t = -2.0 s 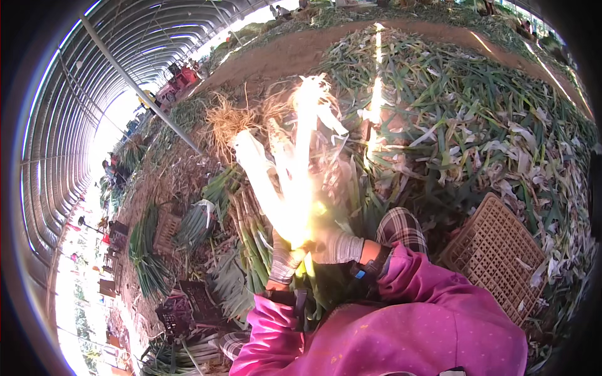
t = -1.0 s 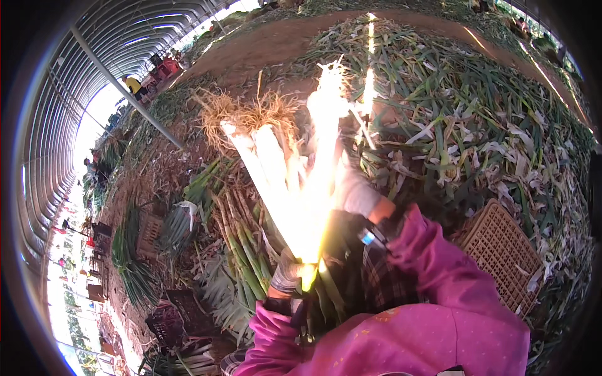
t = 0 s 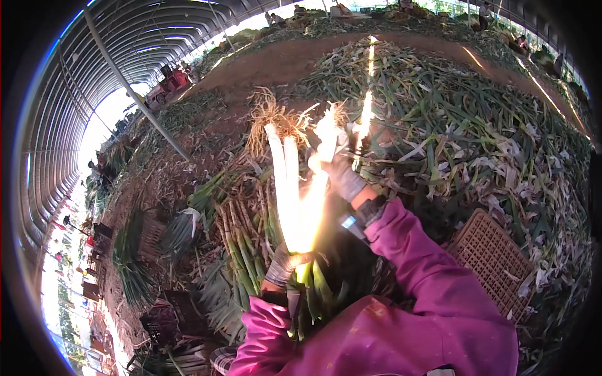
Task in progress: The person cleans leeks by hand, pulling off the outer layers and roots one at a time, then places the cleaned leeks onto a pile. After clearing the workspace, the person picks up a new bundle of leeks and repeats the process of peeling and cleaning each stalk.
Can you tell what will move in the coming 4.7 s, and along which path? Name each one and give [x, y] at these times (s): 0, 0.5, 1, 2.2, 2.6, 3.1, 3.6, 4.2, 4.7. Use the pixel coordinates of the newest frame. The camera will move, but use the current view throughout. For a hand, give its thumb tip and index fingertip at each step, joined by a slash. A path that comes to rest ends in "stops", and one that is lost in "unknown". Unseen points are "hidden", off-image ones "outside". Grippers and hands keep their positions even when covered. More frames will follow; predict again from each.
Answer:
bunch of leeks: [301, 235] [310, 230] [308, 216] [136, 311] hidden hidden hidden hidden hidden
air peeling gun with hose: hidden hidden hidden hidden hidden hidden hidden [277, 280] [235, 284]
left hand: [311, 253]/[310, 237] [325, 254]/[321, 237] [315, 227]/[311, 214] [109, 342]/[106, 334] unknown
right hand: [314, 168]/[307, 161] [374, 79]/[380, 75] [294, 169]/[281, 154] [216, 245]/[199, 215] [280, 185]/[278, 176] [297, 212]/[294, 205] [313, 258]/[314, 262] [291, 322]/[286, 317] [290, 290]/[295, 278]

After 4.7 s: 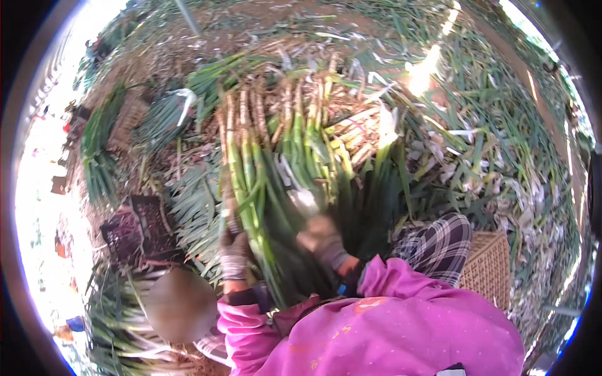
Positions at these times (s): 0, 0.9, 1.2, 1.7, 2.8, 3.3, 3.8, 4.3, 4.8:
air peeling gun with hose: [230, 214] [246, 240] [298, 226] [295, 249] [261, 161] [305, 234] [298, 210] [299, 198] [271, 164]
bunch of leeks: hidden hidden hidden [313, 203] [303, 188] [313, 186] [413, 88] [311, 168] [318, 182]
left hand: [244, 230]/[241, 224] [278, 260]/[272, 263] [302, 257]/[287, 243] [305, 276]/[283, 255] [277, 169]/[274, 156] [303, 266]/[291, 240] [310, 238]/[294, 212] [303, 217]/[286, 193] [281, 177]/[270, 168]
right hand: [300, 236]/[308, 221] [386, 189]/[385, 188] [300, 188]/[304, 176] [333, 224]/[333, 197] [324, 227]/[330, 209] [313, 205]/[312, 197] [393, 93]/[402, 86] [311, 174]/[316, 165] [323, 195]/[331, 184]

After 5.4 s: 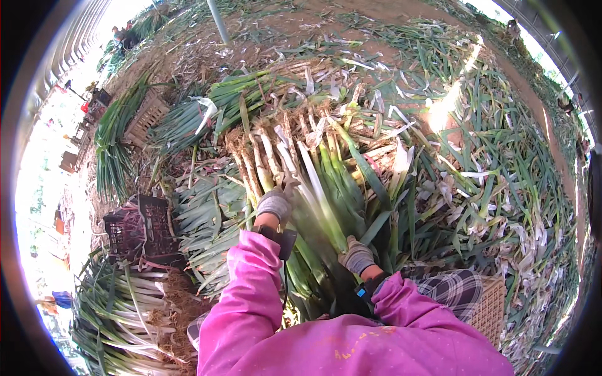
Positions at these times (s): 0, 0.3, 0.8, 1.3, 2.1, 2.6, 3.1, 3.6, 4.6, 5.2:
air peeling gun with hose: [285, 184] [306, 247] [287, 265] [281, 256] [284, 262] [274, 222] [264, 198] [286, 253] [301, 285] [301, 285]
bunch of leeks: [337, 235] [342, 233] [412, 229] [307, 225] [305, 220] [317, 238] [319, 237] [332, 245] [347, 236] [375, 178]
left hand: [293, 199]/[283, 196] [313, 271]/[303, 248] [295, 287]/[280, 266] [286, 277]/[275, 258] [280, 291]/[267, 267] [282, 242]/[271, 226] [261, 213]/[256, 207] [290, 280]/[281, 258] [323, 215]/[294, 187] [400, 180]/[406, 134]
right hand: [340, 253]/[350, 241] [342, 239]/[347, 233] [412, 229]/[406, 208] [295, 231]/[296, 225] [296, 228]/[292, 230] [312, 258]/[312, 255] [311, 263]/[312, 256] [325, 263]/[321, 260] [335, 280]/[334, 268] [321, 242]/[325, 234]

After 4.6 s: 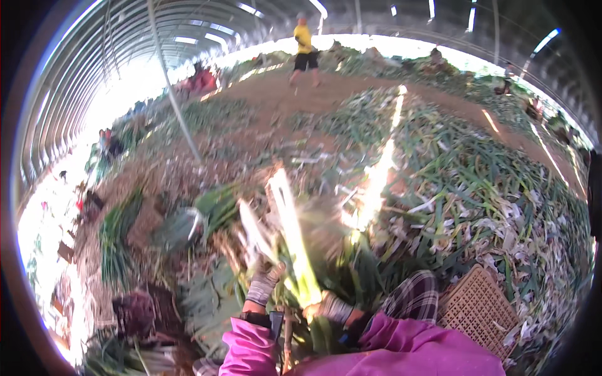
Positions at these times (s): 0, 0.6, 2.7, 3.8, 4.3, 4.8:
air peeling gun with hose: [288, 334] [288, 334] [288, 334] [288, 334] [288, 334] [280, 320]
bunch of leeks: [303, 277] [287, 222] [287, 257] [93, 310] [122, 361] [131, 348]
handful of leek leaves: hidden [327, 247] [402, 219] hidden hidden hidden
left hand: [279, 265]/[258, 254] [302, 219]/[296, 193] [330, 271]/[332, 261] unknown
right hand: [304, 312]/[302, 305] [284, 285]/[288, 281] [468, 162]/[472, 152] [127, 296]/[102, 268] [279, 280]/[282, 262] [291, 287]/[289, 286]

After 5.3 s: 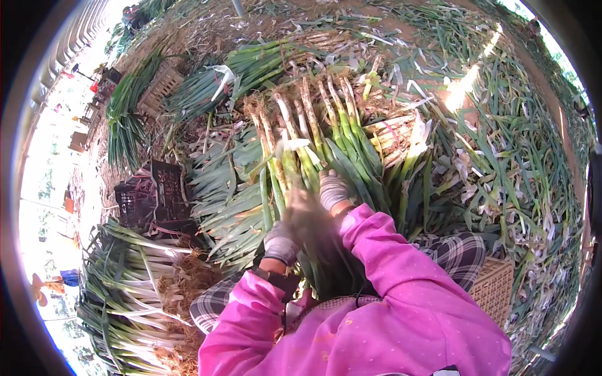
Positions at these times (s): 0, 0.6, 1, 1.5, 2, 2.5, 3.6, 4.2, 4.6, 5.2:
air peeling gun with hose: [297, 209] [308, 190] [317, 185] [305, 130] [310, 196] [305, 211] [283, 164] [317, 148] [315, 159] [327, 230]
bunch of leeks: [313, 179] [327, 177] [340, 180] [337, 175] [345, 178] [354, 177] [322, 175] [355, 189] [353, 188] [373, 176]
left hand: [308, 235]/[295, 211] [311, 210]/[298, 186] [315, 205]/[311, 173] [308, 142]/[302, 124] [305, 216]/[301, 191] [308, 232]/[301, 206] [286, 175]/[277, 160] [319, 161]/[311, 146] [319, 167]/[310, 153] [333, 253]/[323, 224]
right hand: [325, 183]/[324, 173] [331, 193]/[338, 183] [343, 203]/[350, 192] [340, 204]/[347, 188] [341, 184]/[353, 172] [348, 164]/[348, 170] [317, 185]/[325, 177] [345, 203]/[359, 192] [345, 202]/[357, 191] [366, 191]/[370, 173]

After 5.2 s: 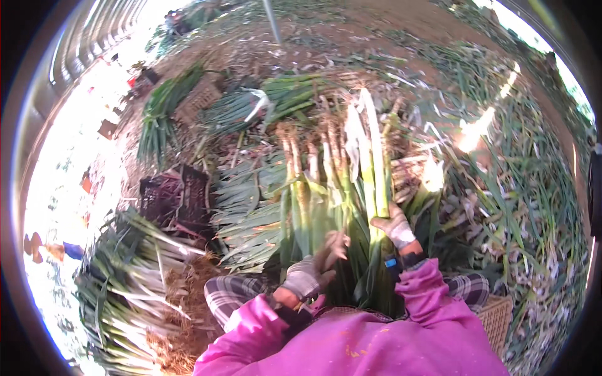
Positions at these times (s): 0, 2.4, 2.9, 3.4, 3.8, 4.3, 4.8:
air peeling gun with hose: [331, 250] [334, 267] [315, 253] [333, 253] [344, 253] [339, 219] [335, 185]
bunch of leeks: [378, 207] [146, 238] stops
single leek: hidden [345, 218] [345, 218] [345, 215] [354, 222] [349, 229] [353, 234]
left hand: [334, 270]/[328, 243] [258, 250]/[259, 236] [315, 275]/[304, 252] [334, 272]/[326, 256] [340, 272]/[331, 260] [341, 231]/[329, 223] [343, 193]/[333, 192]
right hand: [369, 218]/[374, 203] [382, 194]/[382, 191] [343, 190]/[351, 182] [342, 227]/[352, 221] [348, 237]/[360, 227] [345, 237]/[350, 234] [351, 247]/[356, 242]

